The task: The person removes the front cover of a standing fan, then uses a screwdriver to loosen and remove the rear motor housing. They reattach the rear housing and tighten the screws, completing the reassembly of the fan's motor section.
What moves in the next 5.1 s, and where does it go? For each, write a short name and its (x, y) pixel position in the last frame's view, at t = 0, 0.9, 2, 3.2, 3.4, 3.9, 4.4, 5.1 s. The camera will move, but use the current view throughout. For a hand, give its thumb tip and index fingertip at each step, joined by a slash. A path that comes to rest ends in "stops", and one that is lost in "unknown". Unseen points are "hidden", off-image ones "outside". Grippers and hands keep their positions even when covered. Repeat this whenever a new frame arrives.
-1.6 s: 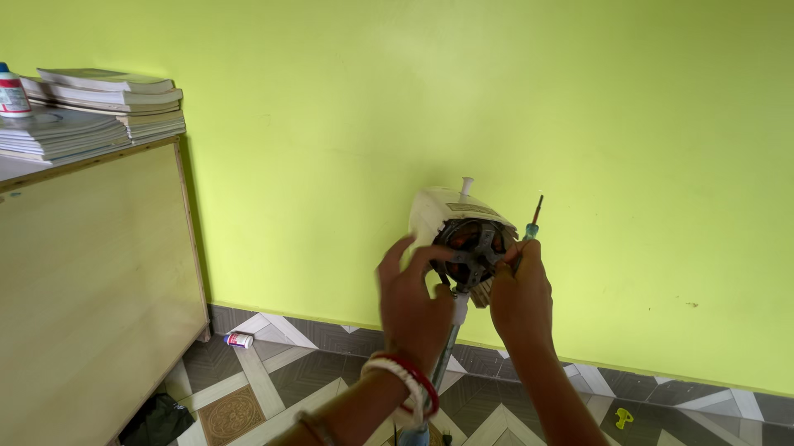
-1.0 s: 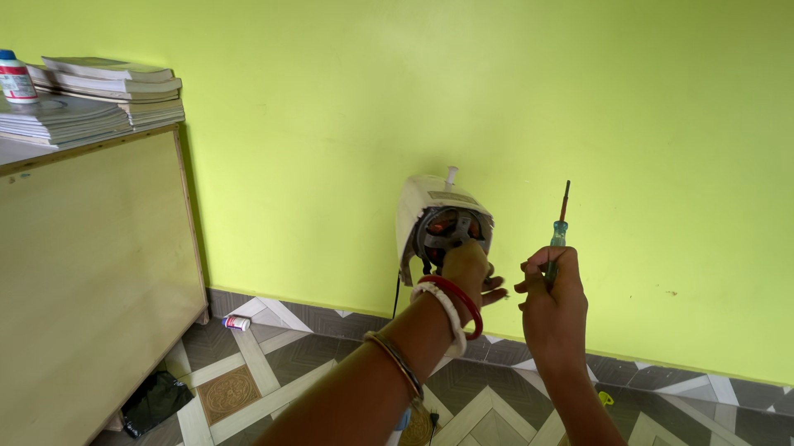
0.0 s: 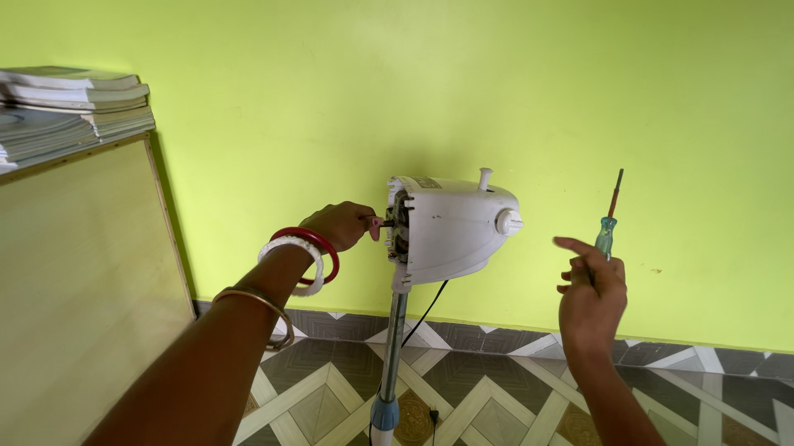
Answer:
green-handled screwdriver: (607, 227) (582, 223) (558, 237) (487, 218) (473, 218) (507, 261) (491, 250) (493, 241)
standing fan with white motor head: (447, 229) (484, 256) (473, 253) (416, 239) (404, 239) (409, 237) stops
left hand: (376, 218)/(373, 242) (409, 238)/(405, 262) (362, 244)/(377, 229) (409, 335)/(394, 334) (403, 334)/(389, 331) (322, 237)/(322, 246) (365, 220)/(379, 232) (341, 229)/(354, 236)
right hand: (584, 263)/(558, 242) (539, 268)/(547, 240) (464, 268)/(517, 240) (435, 274)/(452, 218) (429, 271)/(443, 221) (469, 248)/(471, 256) (475, 246)/(456, 259) (468, 277)/(458, 246)

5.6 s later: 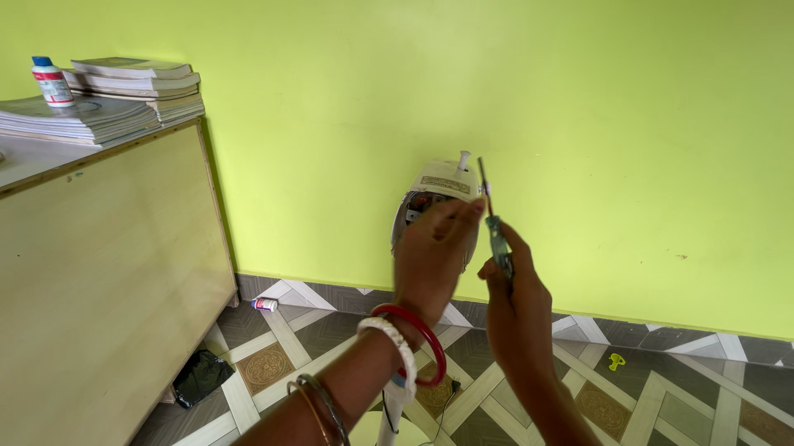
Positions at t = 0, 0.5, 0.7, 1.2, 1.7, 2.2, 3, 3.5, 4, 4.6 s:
green-handled screwdriver: (494, 225) (492, 241) (475, 264) (512, 268) (696, 348) outside outside outside outside (436, 352)
white slotted motor cover plate: hidden hidden hidden hidden hidden outside outside outside outside (584, 369)
left hand: (470, 214)/(466, 211) (491, 252)/(485, 242) (472, 243)/(471, 236) (518, 254)/(498, 248) (708, 375)/(695, 351) outside outside outside outside/(683, 429) (474, 347)/(463, 299)
right hand: (497, 268)/(502, 221) (494, 278)/(495, 257) (478, 300)/(491, 265) (526, 339)/(538, 313) outside/(785, 394) outside outside outside outside (719, 403)/(700, 328)

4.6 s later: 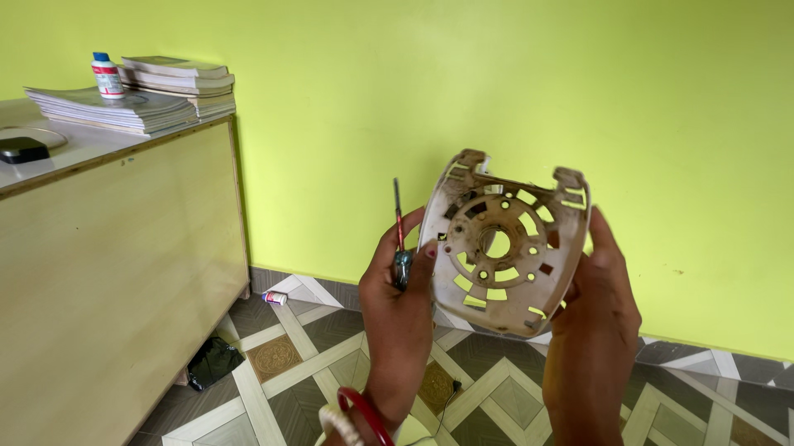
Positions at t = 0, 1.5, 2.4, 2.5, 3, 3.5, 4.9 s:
green-handled screwdriver: (402, 253) (559, 252) (572, 227) (574, 227) (567, 228) (540, 227) (524, 199)
white slotted motor cover plate: (502, 244) (475, 213) (463, 249) (465, 250) (450, 229) (433, 232) (442, 199)
left hand: (430, 246)/(423, 213) (415, 227)/(400, 205) (378, 234)/(439, 225) (377, 229)/(448, 219) (440, 204)/(444, 194) (486, 264)/(419, 215) (404, 210)/(393, 188)
right hand: (594, 263)/(592, 223) (553, 297)/(540, 276) (521, 257)/(528, 231) (521, 259)/(528, 235) (534, 252)/(539, 240) (499, 242)/(501, 234) (488, 197)/(489, 187)

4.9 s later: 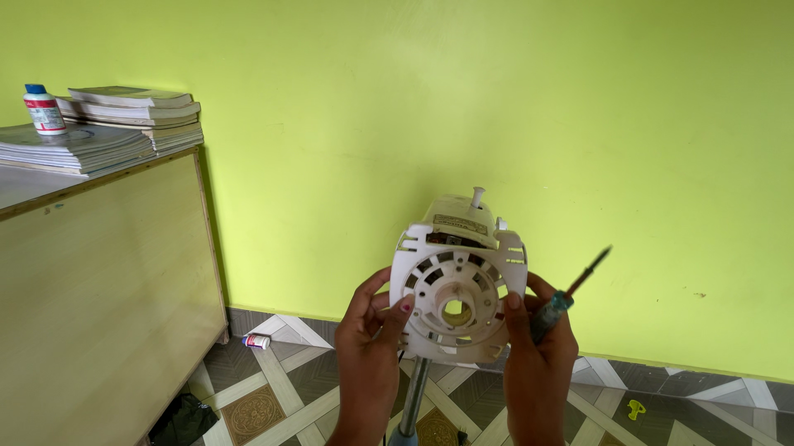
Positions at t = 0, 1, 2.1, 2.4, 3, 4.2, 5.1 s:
green-handled screwdriver: (562, 301) (514, 281) (531, 256) (519, 260) (523, 242) (500, 322) (513, 312)
white slotted motor cover plate: (457, 297) (448, 277) (453, 268) (451, 275) (454, 265) (451, 267) (450, 273)
left hand: (408, 304)/(396, 273) (407, 272)/(395, 249) (418, 264)/(402, 237) (415, 275)/(399, 245) (419, 262)/(399, 235) (377, 235)/(385, 257) (400, 212)/(419, 240)
right hand: (515, 297)/(516, 279) (495, 285)/(510, 272) (496, 267)/(507, 265) (494, 269)/(513, 269) (492, 263)/(512, 255) (504, 279)/(492, 296) (513, 272)/(499, 282)

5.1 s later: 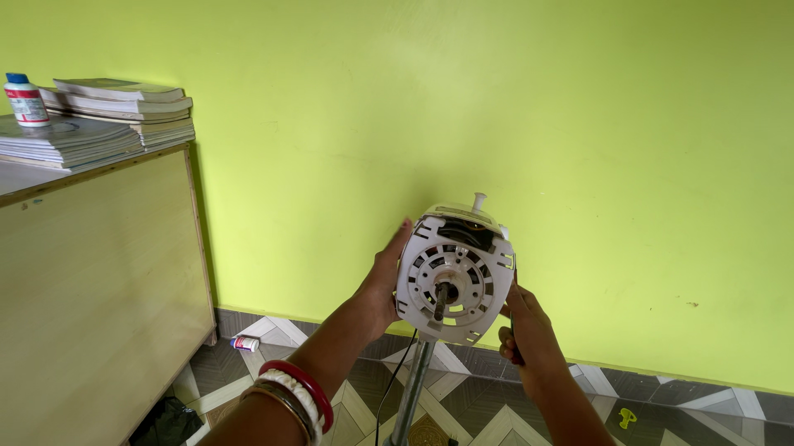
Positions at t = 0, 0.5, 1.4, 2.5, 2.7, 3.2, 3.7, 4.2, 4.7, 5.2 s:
green-handled screwdriver: (515, 322) (537, 266) (545, 264) (536, 264) (533, 261) (450, 207) (454, 196) (456, 205) (448, 203) (451, 193)
standing fan with white motor head: (464, 228) (468, 228) (470, 222) (468, 222) (467, 222) (456, 247) (459, 250) (452, 243) (451, 245) (454, 234)
left hand: (404, 220)/(421, 248) (413, 234)/(422, 221) (418, 249)/(420, 229) (405, 253)/(413, 248) (409, 265)/(415, 246) (411, 264)/(412, 251) (414, 255)/(417, 250) (413, 235)/(417, 244) stops
right hand: (516, 283)/(500, 292) (503, 270)/(514, 264) (513, 267)/(519, 263) (499, 262)/(518, 232) (496, 263)/(516, 227) (432, 220)/(441, 211) (443, 221)/(451, 216) (438, 224)/(443, 222) (436, 222)/(446, 219) (434, 217)/(436, 214)

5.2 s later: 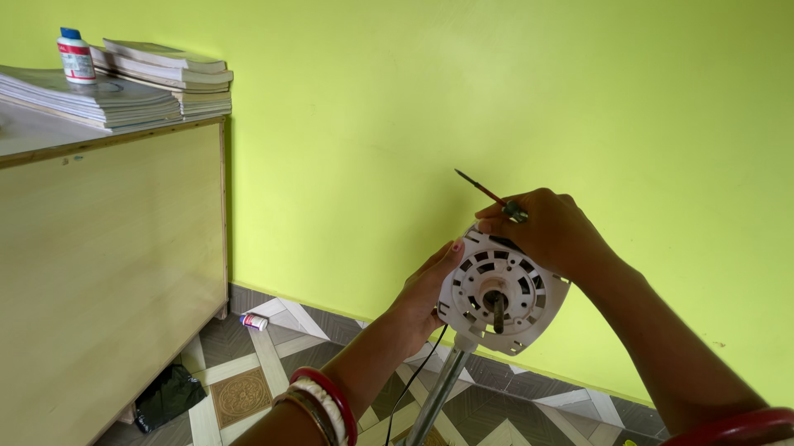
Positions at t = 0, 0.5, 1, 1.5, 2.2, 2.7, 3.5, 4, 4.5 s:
left hand: (457, 243)/(456, 247) (447, 228)/(468, 255) (449, 230)/(492, 276) (438, 230)/(467, 283) (456, 238)/(460, 271) (449, 238)/(467, 273) (459, 249)/(467, 275) (450, 242)/(469, 279) (451, 245)/(458, 274)

